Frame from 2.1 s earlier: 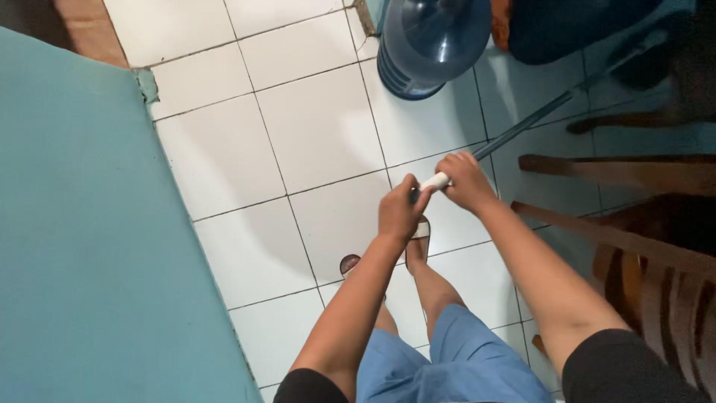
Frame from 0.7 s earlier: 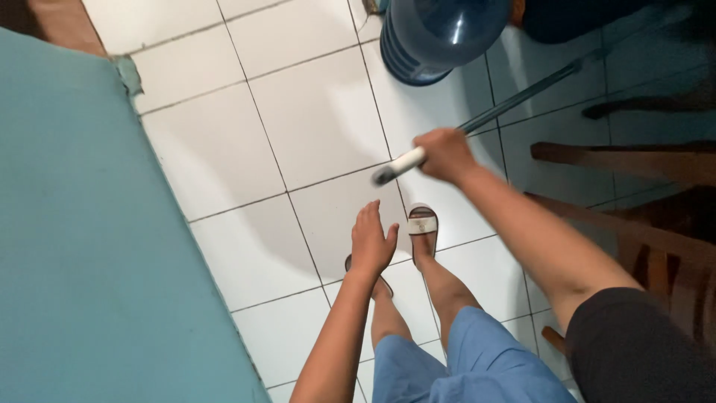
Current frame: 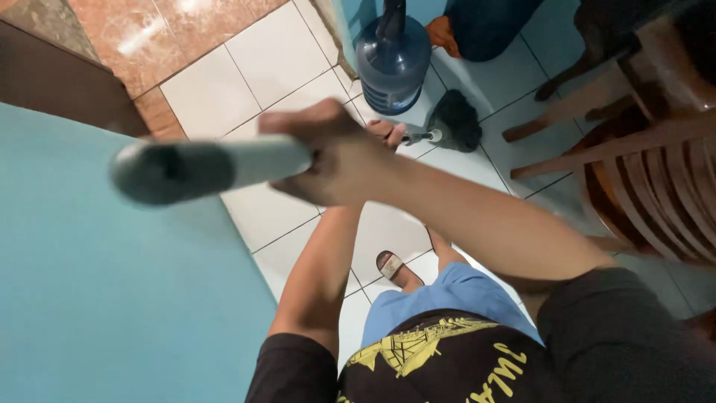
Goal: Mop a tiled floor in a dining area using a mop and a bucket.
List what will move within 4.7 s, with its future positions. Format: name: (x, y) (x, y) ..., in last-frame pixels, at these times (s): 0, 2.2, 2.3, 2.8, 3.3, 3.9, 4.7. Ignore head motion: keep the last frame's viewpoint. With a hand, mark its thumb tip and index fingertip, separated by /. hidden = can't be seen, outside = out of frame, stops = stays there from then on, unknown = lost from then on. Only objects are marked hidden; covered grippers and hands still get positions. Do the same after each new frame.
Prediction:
grey string mop with metal handle: (386, 139) (446, 160) (409, 162) (292, 230) (295, 265) (477, 165) (538, 183)
left hand: (392, 133)/(386, 143) (459, 156)/(460, 137) (422, 155)/(422, 139) (308, 193)/(302, 203) (305, 242)/(300, 242) (472, 159)/(481, 129) (530, 155)/(518, 162)
right hand: (277, 177)/(281, 157) (608, 119)/(613, 136) (577, 167)/(576, 187) (329, 278)/(372, 285) (322, 236)/(356, 231) (684, 113)/(702, 143) (685, 236)/(691, 269)

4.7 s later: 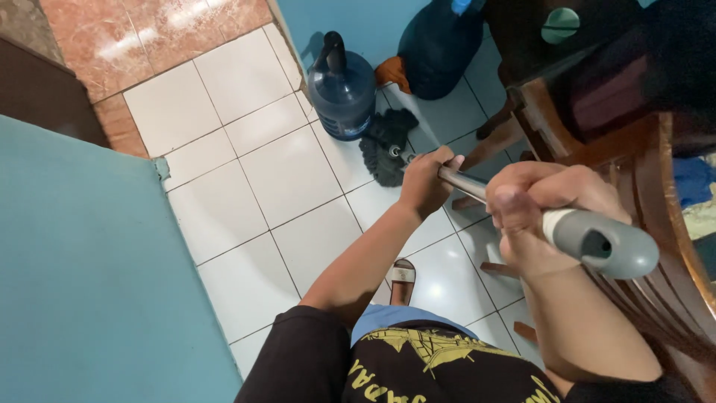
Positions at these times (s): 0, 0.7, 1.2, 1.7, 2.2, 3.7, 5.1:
grey string mop with metal handle: (447, 175) (416, 153) (335, 214) (287, 228) (413, 152) (330, 210) (265, 222)
left hand: (459, 158)/(449, 165) (430, 146)/(419, 152) (353, 211)/(349, 207) (296, 225)/(300, 213) (428, 162)/(430, 145) (341, 206)/(348, 196) (281, 214)/(279, 211)
right hand: (507, 188)/(523, 217) (436, 144)/(464, 163) (370, 146)/(398, 149) (320, 182)/(346, 186) (387, 148)/(418, 150) (380, 174)/(415, 199) (290, 179)/(315, 187)

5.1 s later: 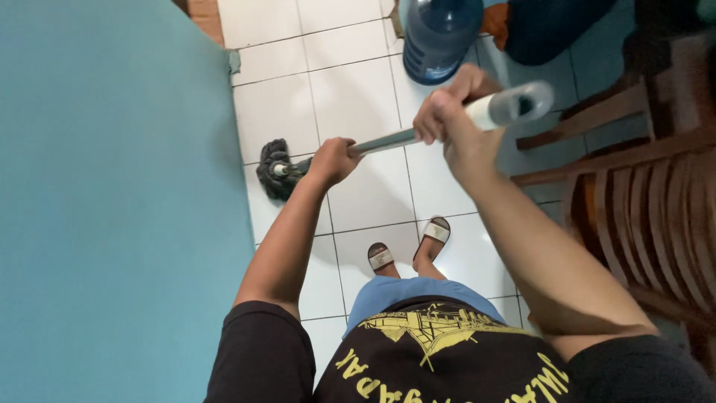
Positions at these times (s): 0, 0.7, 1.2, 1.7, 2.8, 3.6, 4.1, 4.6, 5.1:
grey string mop with metal handle: (358, 149) (471, 150) (379, 190) (358, 187) (514, 150) (448, 173) (320, 224) (490, 160) (460, 186)
left hand: (359, 150)/(355, 147) (477, 157)/(483, 136) (393, 192)/(387, 184) (356, 184)/(366, 176) (531, 162)/(529, 153) (445, 175)/(444, 163) (324, 216)/(323, 214) (499, 166)/(497, 161) (465, 191)/(462, 184)
right hand: (436, 96)/(458, 112) (651, 73)/(645, 104) (432, 186)/(475, 195) (416, 191)/(442, 196) (524, 155)/(558, 160) (546, 167)/(593, 185) (364, 253)/(378, 249) unknown

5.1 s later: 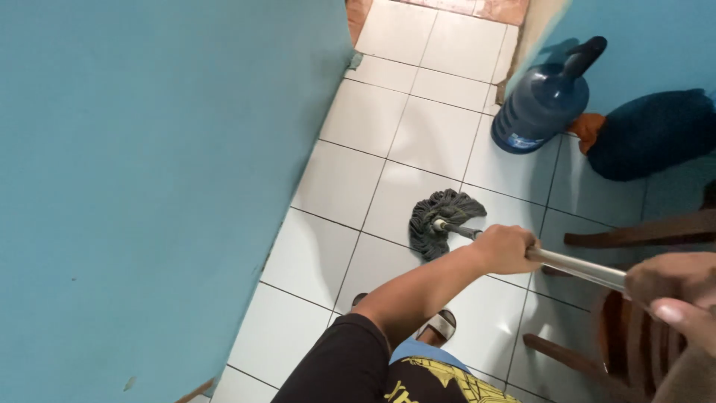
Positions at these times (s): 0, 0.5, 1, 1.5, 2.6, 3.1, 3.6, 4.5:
grey string mop with metal handle: (531, 254) (380, 208) (397, 191) (372, 211) (385, 236) (477, 214) (601, 306) (506, 266)
left hand: (536, 261)/(533, 253) (389, 207)/(383, 206) (405, 192)/(396, 197) (372, 213)/(376, 209) (384, 239)/(379, 238) (455, 218)/(472, 208) (568, 299)/(583, 297) (479, 265)/(479, 257)

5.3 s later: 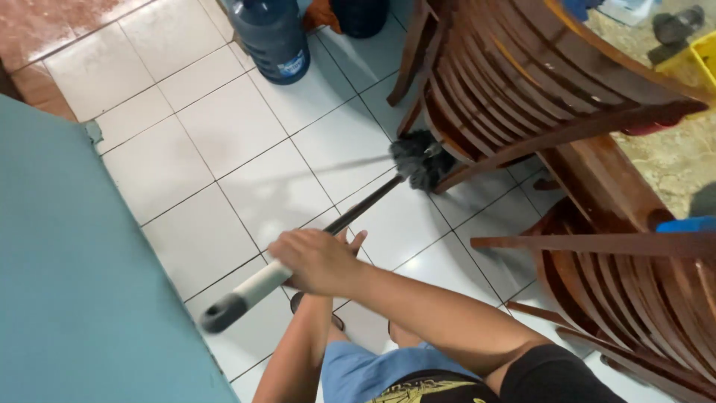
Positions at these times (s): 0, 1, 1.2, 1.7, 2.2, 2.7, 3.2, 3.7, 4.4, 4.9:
grey string mop with metal handle: (352, 214) (295, 196) (304, 196) (254, 206) (349, 179) (287, 203) (371, 161) (310, 180) (318, 164) (320, 167)
left hand: (361, 221)/(348, 205) (260, 202)/(268, 197) (295, 195)/(301, 193) (188, 216)/(201, 217) (318, 193)/(321, 195) (284, 210)/(275, 201) (324, 200)/(321, 195) (285, 192)/(283, 194) (308, 166)/(307, 167) (313, 169)/(310, 167)
right hand: (281, 278)/(273, 252) (325, 187)/(326, 182) (326, 188)/(328, 184) (252, 207)/(260, 197) (362, 174)/(363, 172) (287, 207)/(289, 200) (382, 154)/(381, 148) (298, 188)/(299, 187) (327, 163)/(328, 162) (321, 166)/(329, 159)

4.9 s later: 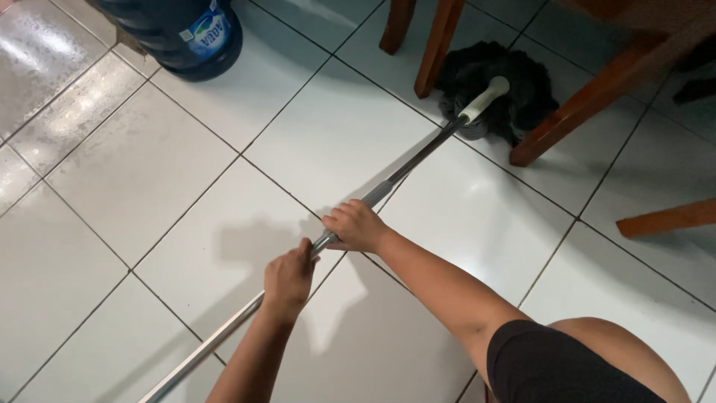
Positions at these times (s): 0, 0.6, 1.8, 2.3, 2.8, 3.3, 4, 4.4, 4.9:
grey string mop with metal handle: (317, 247) (232, 297) (420, 164) (416, 138) (508, 81) (399, 174) (368, 200) (370, 161) (526, 48)
left hand: (304, 258)/(298, 255) (117, 379)/(107, 372) (328, 277)/(314, 275) (284, 288)/(267, 281) (425, 260)/(422, 229) (385, 210)/(365, 188) (263, 266)/(290, 265) (321, 199)/(318, 192) (370, 223)/(362, 212)
right hand: (319, 245)/(329, 226) (145, 381)/(181, 337) (404, 182)/(401, 180) (282, 276)/(272, 262) (437, 177)/(430, 178) (239, 324)/(236, 325) outside (219, 278)/(222, 277) (461, 129)/(456, 122)

